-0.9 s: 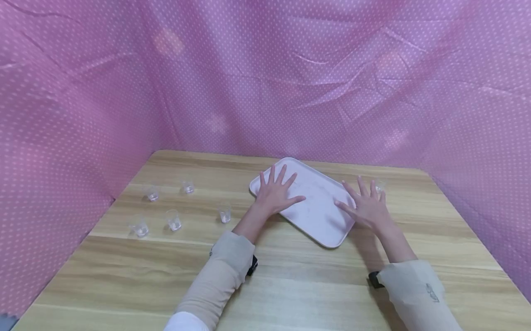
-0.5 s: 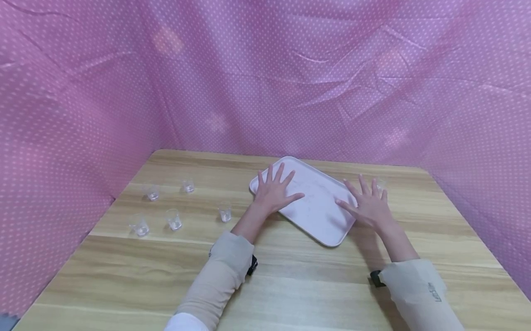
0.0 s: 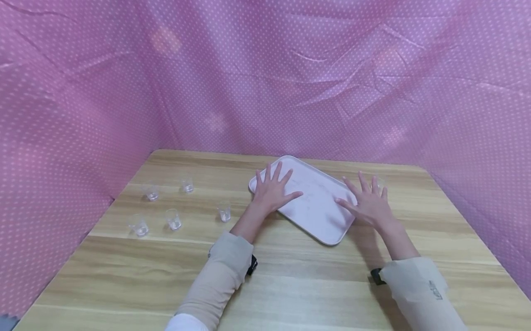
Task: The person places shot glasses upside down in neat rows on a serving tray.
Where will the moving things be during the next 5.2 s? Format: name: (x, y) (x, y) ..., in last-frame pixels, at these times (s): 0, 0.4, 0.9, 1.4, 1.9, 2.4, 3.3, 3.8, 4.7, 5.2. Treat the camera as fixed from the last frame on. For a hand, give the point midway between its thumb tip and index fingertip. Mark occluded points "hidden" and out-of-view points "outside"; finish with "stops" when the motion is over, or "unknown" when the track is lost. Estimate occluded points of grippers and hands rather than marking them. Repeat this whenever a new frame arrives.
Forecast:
white serving tray: (304, 198) (304, 198) (304, 198) (304, 198) (307, 200) (310, 202) (313, 205) (313, 207) (318, 210) (319, 210)
left hand: (293, 181) (289, 179) (278, 180) unknown
right hand: (337, 189) (337, 189) (331, 196) (334, 211) (341, 213) (342, 215) (343, 211) (342, 212) (349, 214) (380, 191)

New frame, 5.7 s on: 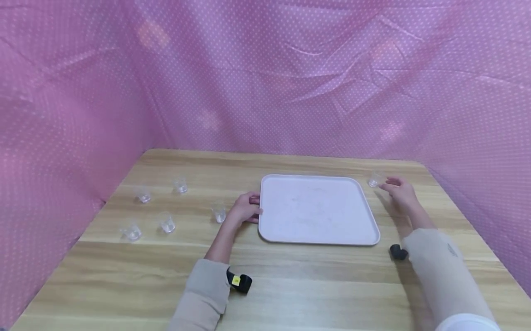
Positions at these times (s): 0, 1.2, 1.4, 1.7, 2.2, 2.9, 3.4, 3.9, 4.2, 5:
clear shot glass: (374, 180) (375, 181) (376, 182) (378, 184) (379, 184) (368, 188) (365, 190) (366, 189) (359, 187) (360, 194)
right hand: (379, 180) (369, 182) (371, 181) (373, 181) (372, 183) (362, 187) (357, 190) (360, 189) (361, 185) (356, 189)

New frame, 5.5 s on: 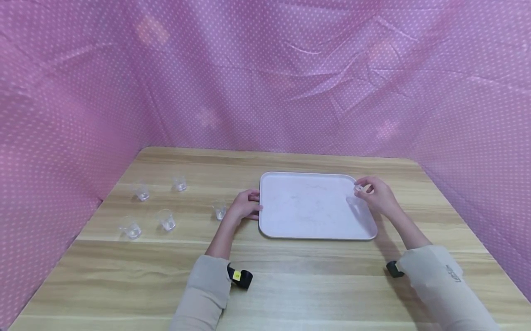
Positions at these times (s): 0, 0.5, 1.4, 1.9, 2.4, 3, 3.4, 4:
left hand: (259, 201) (259, 200) (259, 200) (256, 185) (218, 190) (219, 206) (219, 211) (220, 214)
right hand: (352, 188) (353, 188) (359, 202) (362, 205) stops

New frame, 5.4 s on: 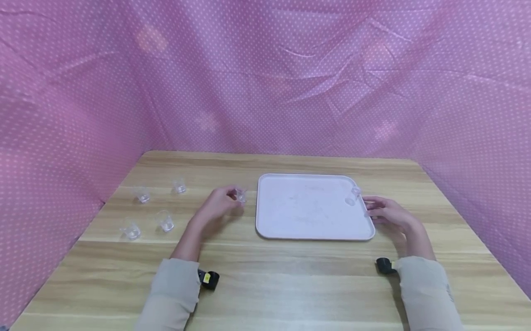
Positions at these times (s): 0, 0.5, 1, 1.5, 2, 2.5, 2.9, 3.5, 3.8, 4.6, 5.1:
clear shot glass: (241, 194) (268, 180) (292, 176) (313, 182) (323, 185) (329, 184) (337, 186) (340, 192) stops
left hand: (241, 201) (265, 186) (290, 183) (309, 188) (320, 186) (325, 183) (340, 182) (342, 188) (344, 189) (334, 182) (286, 169)

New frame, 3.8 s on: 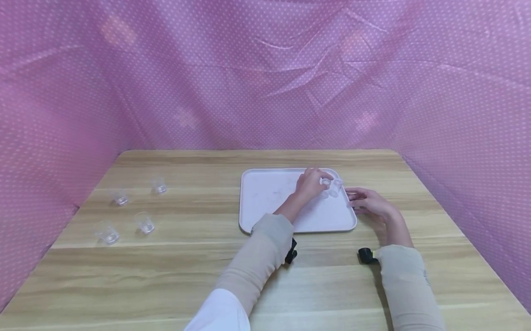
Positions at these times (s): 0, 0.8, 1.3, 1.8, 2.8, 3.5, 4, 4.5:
left hand: (326, 183) (317, 175) (267, 165) (197, 168) (140, 200) (145, 211) (149, 213) (156, 216)

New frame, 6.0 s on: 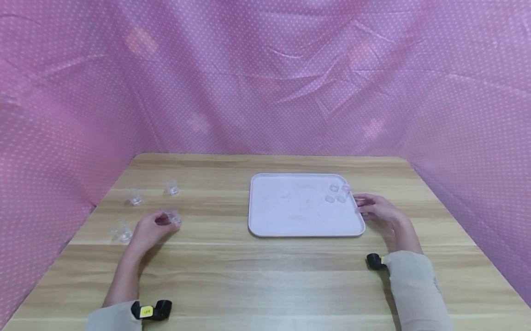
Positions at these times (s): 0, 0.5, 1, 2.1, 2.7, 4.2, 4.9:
clear shot glass: (173, 218) (196, 197) (227, 184) (283, 176) (302, 180) (320, 190) (320, 191)
left hand: (174, 220) (195, 201) (227, 185) (280, 182) (300, 185) (322, 183) (323, 186)

